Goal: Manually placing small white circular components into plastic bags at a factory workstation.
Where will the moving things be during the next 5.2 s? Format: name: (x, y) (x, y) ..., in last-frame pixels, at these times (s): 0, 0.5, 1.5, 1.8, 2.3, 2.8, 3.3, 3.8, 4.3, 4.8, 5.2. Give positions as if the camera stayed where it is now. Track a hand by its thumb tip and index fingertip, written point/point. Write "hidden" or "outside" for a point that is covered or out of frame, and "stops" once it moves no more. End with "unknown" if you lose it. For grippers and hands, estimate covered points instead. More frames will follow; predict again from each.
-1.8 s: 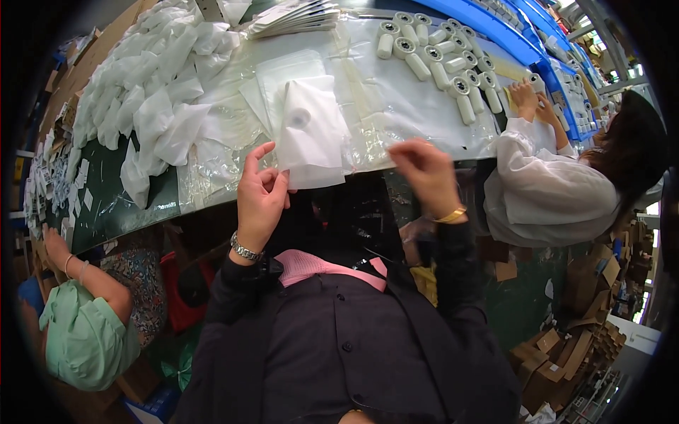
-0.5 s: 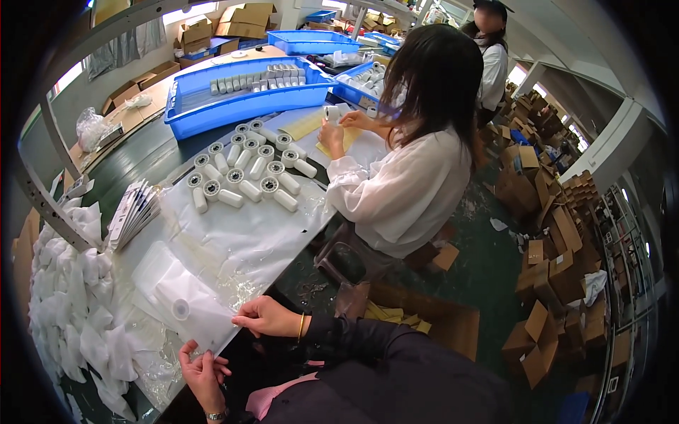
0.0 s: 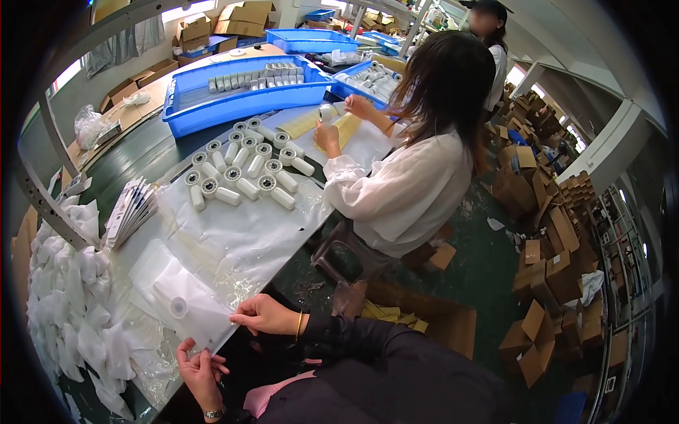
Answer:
white mini fan in frosted bag: (192, 306) (192, 306) hidden hidden (194, 308) (195, 310) (194, 310) (189, 306) (194, 311) (192, 320) (182, 311)
right hand: (232, 319)/(243, 326) (237, 320)/(245, 325) (280, 283)/(287, 282) (275, 287)/(275, 284) (272, 289)/(274, 290) (263, 296)/(265, 294) (223, 340)/(218, 337) (217, 350)/(212, 342) (255, 277)/(258, 277) (237, 309)/(224, 307) (215, 310)/(214, 307)

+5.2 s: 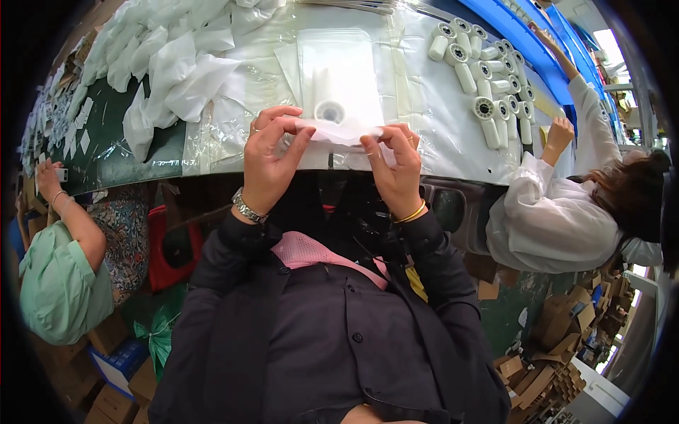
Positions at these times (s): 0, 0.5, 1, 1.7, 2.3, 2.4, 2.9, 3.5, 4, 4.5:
white mini fan in frosted bag: (337, 110) (341, 110) (350, 101) (156, 69) (168, 63) (168, 63) (168, 63) hidden hidden hidden
white handheld mini fan: (486, 118) (486, 118) (486, 118) (486, 118) (486, 118) (486, 118) (486, 118) (466, 116) (462, 113) (457, 109)
left hand: (311, 135)/(309, 132) (311, 112)/(300, 125) (346, 128)/(333, 92) (148, 86)/(127, 89) (192, 100)/(178, 90) (232, 106)/(222, 95) (311, 126)/(308, 129) stops
right hand: (363, 143)/(366, 139) (359, 121)/(367, 134) (399, 123)/(397, 115) (395, 122)/(391, 116) (393, 179)/(396, 167) (412, 210)/(411, 195) (476, 187)/(480, 181) (438, 108)/(461, 120) (425, 105)/(451, 113) (424, 120)/(442, 109)

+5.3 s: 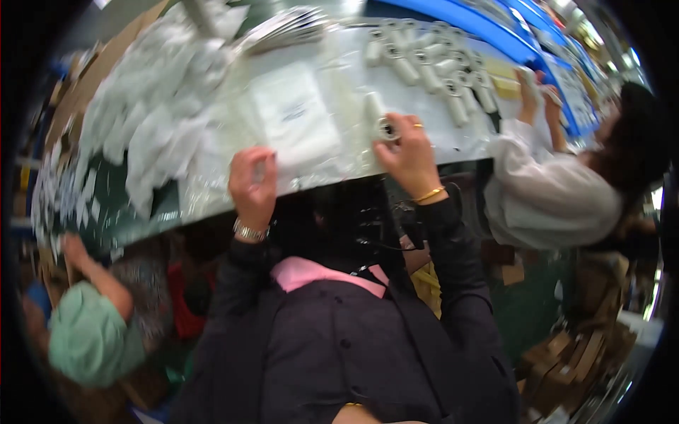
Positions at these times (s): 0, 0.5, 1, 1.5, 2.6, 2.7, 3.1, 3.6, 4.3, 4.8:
white handheld mini fan: (382, 119) (330, 144) (309, 169) (307, 165) (273, 114) (276, 116) (275, 118) (275, 123) (277, 126) (276, 134)
frosted plastic bag with logo: (295, 114) (295, 114) (287, 123) (286, 125) (293, 133) (294, 132) (290, 135) (289, 133) (289, 135) (288, 150)
left hand: (269, 157)/(266, 155) (286, 166)/(284, 157) (288, 159)/(284, 155) (285, 152)/(282, 148) (276, 152)/(254, 121) (280, 162)/(258, 132) (275, 168)/(274, 166) (276, 170)/(280, 184) (277, 172)/(281, 185) (261, 188)/(266, 190)
right hand: (379, 141)/(386, 118) (334, 171)/(346, 134) (321, 194)/(330, 168) (316, 190)/(321, 166) (324, 167)/(334, 168) (328, 166)/(336, 167) (307, 173)/(309, 169) (288, 182)/(290, 175) (288, 190)/(292, 184) (400, 151)/(406, 147)

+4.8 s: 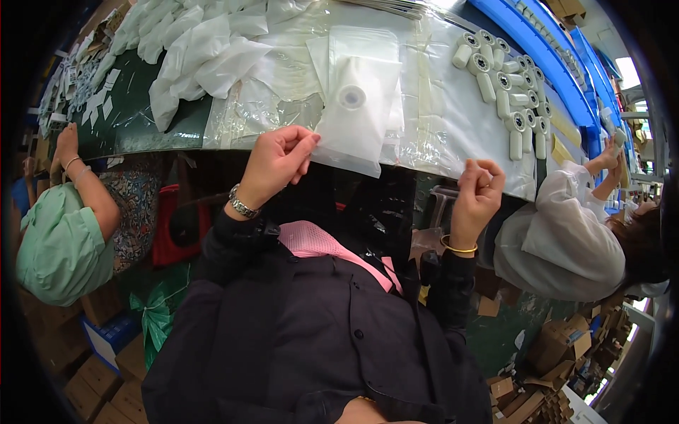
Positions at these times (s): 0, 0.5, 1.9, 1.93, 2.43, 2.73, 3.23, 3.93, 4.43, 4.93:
white handheld mini fan: (352, 91) (353, 91) (344, 94) (343, 92) (177, 73) (222, 69) (284, 107) (165, 77) (148, 72) (148, 72)
frosted plastic bag with logo: (358, 112) (361, 112) (363, 98) (363, 96) (183, 66) (228, 62) (294, 99) (165, 77) (149, 70) (149, 70)
frosted plastic bag with logo: hidden hidden hidden hidden (222, 39) (254, 72) (347, 118) (373, 138) (402, 47) (394, 92)
left hand: (313, 138)/(315, 143) (316, 142)/(334, 124) (350, 100)/(334, 73) (348, 98)/(331, 72) (170, 77)/(165, 75) (222, 77)/(212, 57) (269, 106)/(271, 84) (175, 72)/(158, 73) (274, 79)/(267, 54) (342, 108)/(345, 86)
right hand: (464, 163)/(469, 162) (380, 153)/(373, 143) (395, 110)/(406, 102) (394, 109)/(404, 102) (392, 112)/(403, 107) (376, 121)/(376, 111) (354, 133)/(344, 138) (380, 149)/(376, 128) (407, 87)/(395, 77) (387, 112)/(388, 107)

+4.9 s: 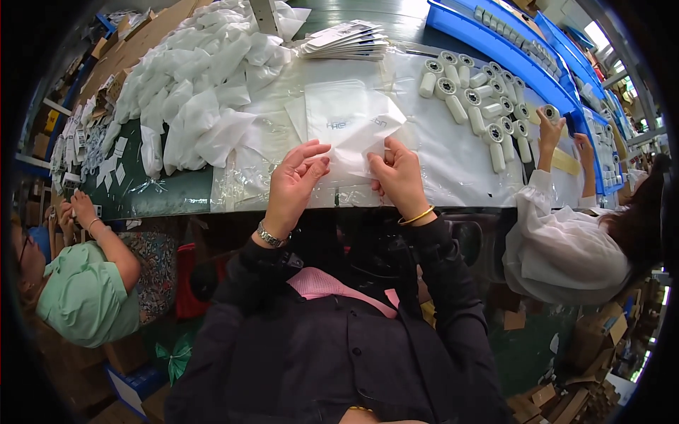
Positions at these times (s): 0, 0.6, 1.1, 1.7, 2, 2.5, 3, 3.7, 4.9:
frosted plastic bag with logo: (363, 140) (344, 132) (347, 135) (347, 135) (347, 135) (347, 135) (347, 135) (347, 135) (342, 149)
white handheld mini fan: (451, 98) (451, 98) (451, 98) (449, 98) (446, 137) (456, 138) (433, 146) (352, 189) (349, 205)
left hand: (325, 161)/(324, 140) (315, 173)/(319, 160) (336, 163)/(331, 138) (339, 175)/(336, 164) (337, 176)/(332, 174) (346, 170)/(342, 169) (319, 180)/(318, 177) (334, 185)/(336, 176) (335, 168)/(331, 165)
right hand: (367, 155)/(369, 150) (367, 158)/(376, 122) (363, 155)/(378, 131) (454, 116)/(462, 104) (450, 133)/(458, 120) (435, 143)/(450, 131) (395, 161)/(414, 137) (358, 215)/(376, 188) (367, 226)/(367, 202)

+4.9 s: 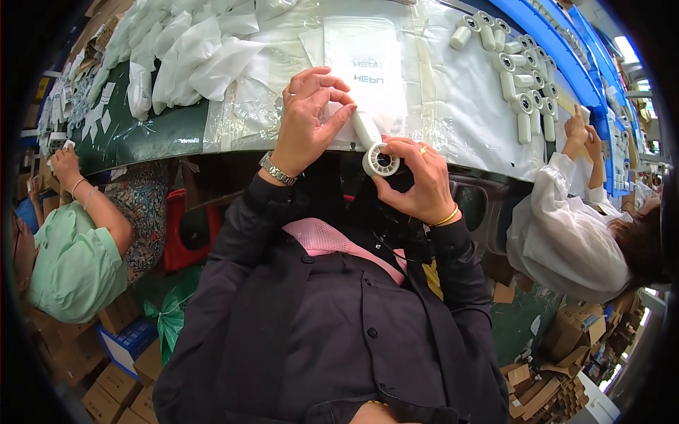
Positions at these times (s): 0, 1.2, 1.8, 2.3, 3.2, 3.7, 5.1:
frosted plastic bag with logo: (367, 85) (362, 98) (367, 95) (362, 97) (359, 92) (347, 109) (354, 85)
white handheld mini fan: (376, 148) (364, 109) (356, 74) (354, 77) (350, 79) (340, 86) (339, 88)
left hand: (352, 108)/(347, 104) (362, 124)/(361, 97) (334, 125)/(325, 81) (334, 134)/(333, 140) (332, 133)/(333, 148) (306, 147)/(306, 152) (320, 98)/(311, 112)
right hand: (382, 176)/(387, 149) (384, 131)/(405, 113) (395, 139)/(402, 128) (397, 147)/(402, 140) (341, 153)/(348, 146) (456, 149)/(465, 136) (365, 101)/(376, 120)

